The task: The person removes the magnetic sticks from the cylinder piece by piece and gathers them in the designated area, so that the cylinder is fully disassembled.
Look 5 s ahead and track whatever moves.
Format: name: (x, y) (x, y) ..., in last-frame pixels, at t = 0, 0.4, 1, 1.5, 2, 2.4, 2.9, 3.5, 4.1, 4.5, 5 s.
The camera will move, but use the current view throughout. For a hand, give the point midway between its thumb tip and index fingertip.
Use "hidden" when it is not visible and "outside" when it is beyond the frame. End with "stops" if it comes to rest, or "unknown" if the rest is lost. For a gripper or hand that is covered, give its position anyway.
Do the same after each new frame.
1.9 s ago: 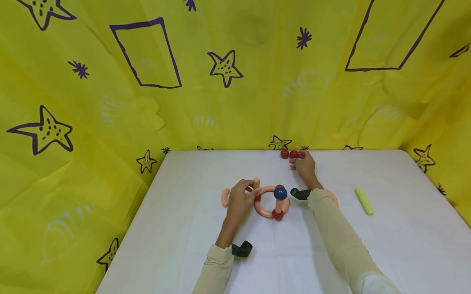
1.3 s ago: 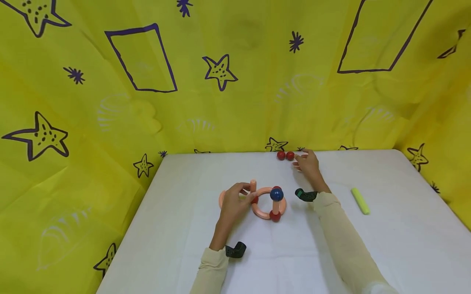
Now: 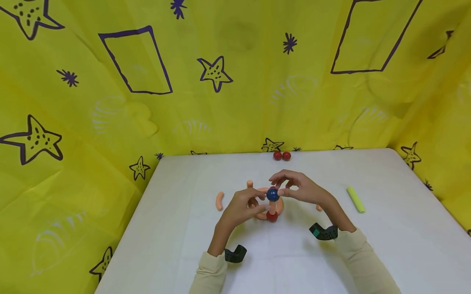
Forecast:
blue ball: (273, 194) (273, 194) (273, 195) (274, 195) (275, 189) (277, 182) (293, 168) (297, 160) stops
left hand: (270, 203) (279, 205) (280, 208) stops
right hand: (278, 187) (275, 196) (275, 198) (276, 198) (276, 192) (278, 184) (295, 168) (300, 161) (302, 158) stops

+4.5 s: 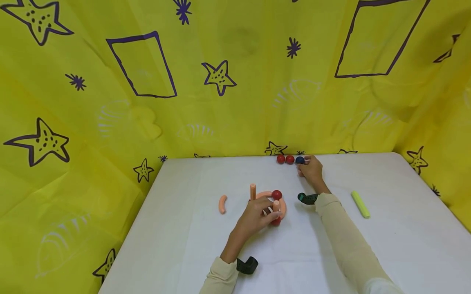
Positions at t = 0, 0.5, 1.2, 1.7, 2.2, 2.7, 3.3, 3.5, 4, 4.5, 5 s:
straight peach stick: (276, 207) (276, 208) (276, 210) (276, 209) (286, 210) (284, 209) (285, 210) (285, 209) (288, 206) (291, 198) (310, 184)
left hand: (282, 213) (282, 214) (283, 221) stops
right hand: (306, 162) (308, 162) (284, 176) (274, 211) (283, 214) (282, 218) (282, 219) (282, 219) (284, 213) (289, 205) (314, 184)

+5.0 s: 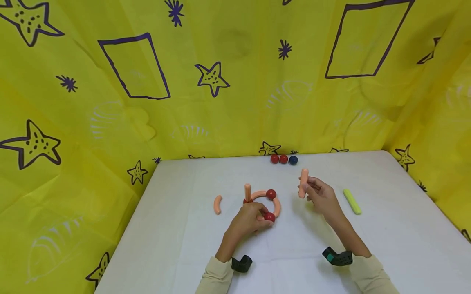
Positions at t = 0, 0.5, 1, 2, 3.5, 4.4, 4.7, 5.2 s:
straight peach stick: (303, 183) (341, 182) (357, 194) (356, 200) hidden (357, 200) stops
left hand: (274, 220) (274, 220) (274, 220) (274, 220) (269, 197) (250, 199) (252, 204) (252, 202)
right hand: (306, 183) (346, 179) (363, 192) (363, 198) (337, 174) (251, 189) (248, 191) (253, 196)

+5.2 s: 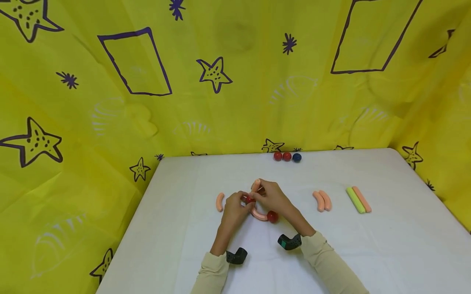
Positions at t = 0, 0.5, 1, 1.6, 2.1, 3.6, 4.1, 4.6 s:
straight peach stick: (255, 187) (259, 187) (259, 188) (260, 186) (262, 184) (368, 187) (367, 193) (367, 198)
right hand: (255, 195) (258, 193) (258, 194) (259, 192) (264, 185) (373, 184) unknown

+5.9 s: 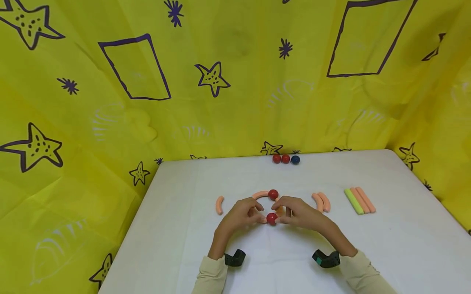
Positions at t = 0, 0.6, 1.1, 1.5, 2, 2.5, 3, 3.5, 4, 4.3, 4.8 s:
red ball: hidden (250, 201) (250, 201) (250, 201) (251, 200) (250, 201) (259, 198) (264, 201) stops
red ball: (272, 219) (272, 218) (272, 219) (274, 218) (275, 218) (274, 220) (268, 225) (260, 229) stops
red ball: (273, 194) (273, 194) (273, 194) (273, 194) (273, 194) (274, 195) (284, 206) (284, 219) stops
curved peach stick: (259, 218) (261, 219) (261, 219) (258, 218) (256, 217) (255, 217) (254, 213) (253, 209) stops
curved peach stick: (261, 194) (261, 194) (261, 194) (261, 194) (261, 194) (261, 194) (273, 197) (277, 203) hidden hidden hidden
curved peach stick: hidden hidden hidden (279, 201) (281, 210) (281, 211) (281, 222) (276, 232) stops
left hand: (267, 215) (269, 222) (269, 222) (267, 222) (258, 208) (252, 212) (255, 207) stops
right hand: (278, 217) (273, 221) (273, 221) (275, 221) (278, 201) (274, 197) (284, 206) (283, 209) (267, 200) stops

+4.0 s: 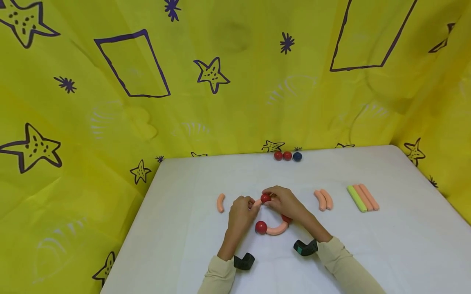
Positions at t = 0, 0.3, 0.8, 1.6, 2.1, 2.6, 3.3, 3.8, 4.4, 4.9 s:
red ball: (266, 198) (266, 199) (268, 197) (268, 197) (268, 197) (268, 197) (268, 198) (264, 199) (260, 205) (252, 202)
red ball: (261, 227) (261, 227) (261, 227) (261, 227) (261, 227) (261, 227) (261, 226) (263, 230) (270, 238) (270, 237)
curved peach stick: (255, 207) (255, 206) (254, 205) (213, 197) (215, 201) stops
left hand: (261, 205) (261, 205) (259, 205) (218, 196) (217, 199) (217, 199) (225, 190) (254, 200) (267, 206) (259, 202)
right hand: (268, 199) (268, 199) (270, 197) (270, 197) (270, 197) (271, 197) (280, 199) (279, 203) (274, 206) (275, 206)

